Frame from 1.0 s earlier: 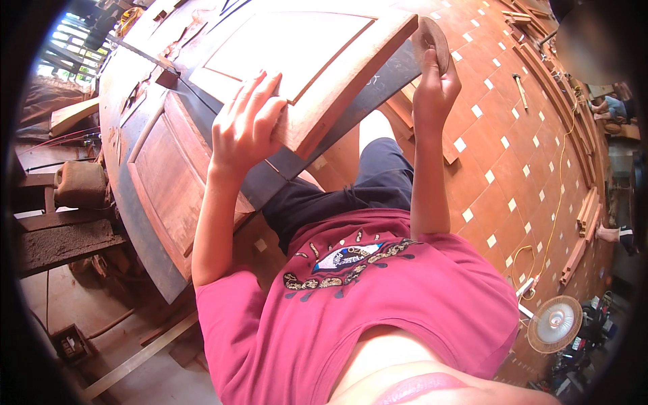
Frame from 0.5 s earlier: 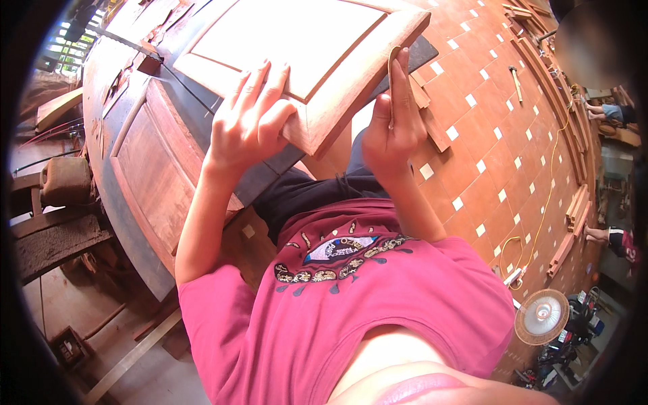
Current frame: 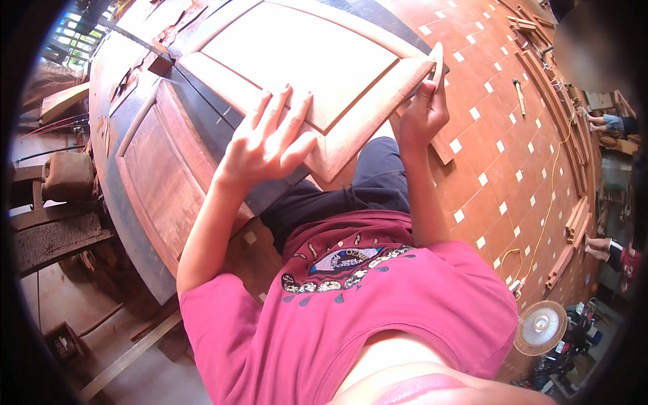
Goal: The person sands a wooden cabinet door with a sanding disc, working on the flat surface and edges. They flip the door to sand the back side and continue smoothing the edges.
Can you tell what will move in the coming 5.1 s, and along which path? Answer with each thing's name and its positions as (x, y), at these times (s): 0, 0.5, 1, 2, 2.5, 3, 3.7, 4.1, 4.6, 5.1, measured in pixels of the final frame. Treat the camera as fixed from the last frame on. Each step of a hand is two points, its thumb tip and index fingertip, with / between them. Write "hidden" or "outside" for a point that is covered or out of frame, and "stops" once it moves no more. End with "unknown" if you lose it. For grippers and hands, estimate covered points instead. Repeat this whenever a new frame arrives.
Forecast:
light wooden cabinet door: (304, 69) (308, 69) (315, 64) (307, 68) (301, 68) (308, 70) (320, 80) (317, 72) (307, 75) (304, 75)
round brown sanding disc: (436, 67) (454, 74) (419, 104) (413, 100) (412, 102) (413, 98) (443, 115) (453, 80) (437, 102) (449, 95)
left hand: (304, 132)/(297, 133) (302, 131)/(307, 120) (310, 128)/(324, 108) (316, 139)/(338, 116) (322, 146)/(346, 123) (315, 145)/(348, 115) (364, 171)/(386, 150) (383, 190)/(400, 125) (407, 116)/(398, 76) (409, 127)/(404, 76)
right hand: (427, 79)/(438, 62) (457, 90)/(443, 87) (407, 106)/(419, 78) (409, 119)/(412, 92) (399, 112)/(415, 85) (398, 114)/(410, 87) (431, 137)/(432, 121) (453, 91)/(442, 84) (433, 114)/(434, 96) (457, 106)/(440, 105)

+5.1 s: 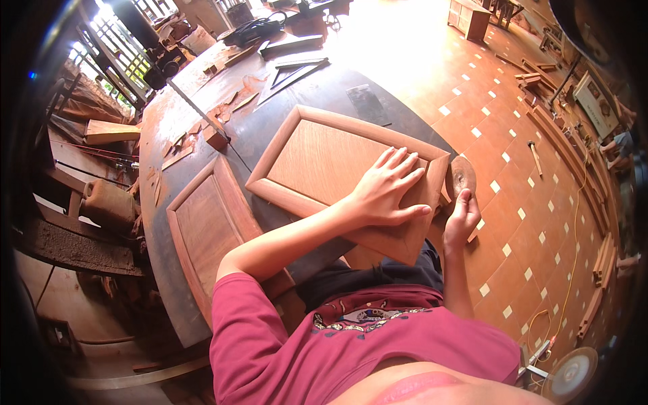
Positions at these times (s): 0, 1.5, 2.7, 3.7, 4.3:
light wooden cabinet door: (342, 170) (363, 187) (372, 192) (375, 188) (375, 187)
round brown sanding disc: (461, 179) (455, 180) (428, 213) (445, 184) (432, 205)
left hand: (426, 212)/(421, 168) (417, 224)/(423, 177) (403, 232)/(416, 182) (407, 226)/(418, 176) (407, 226)/(416, 176)
right hand: (467, 188)/(454, 189) (447, 192)/(438, 201) (427, 219)/(436, 198) (434, 194)/(439, 173) (428, 210)/(435, 189)

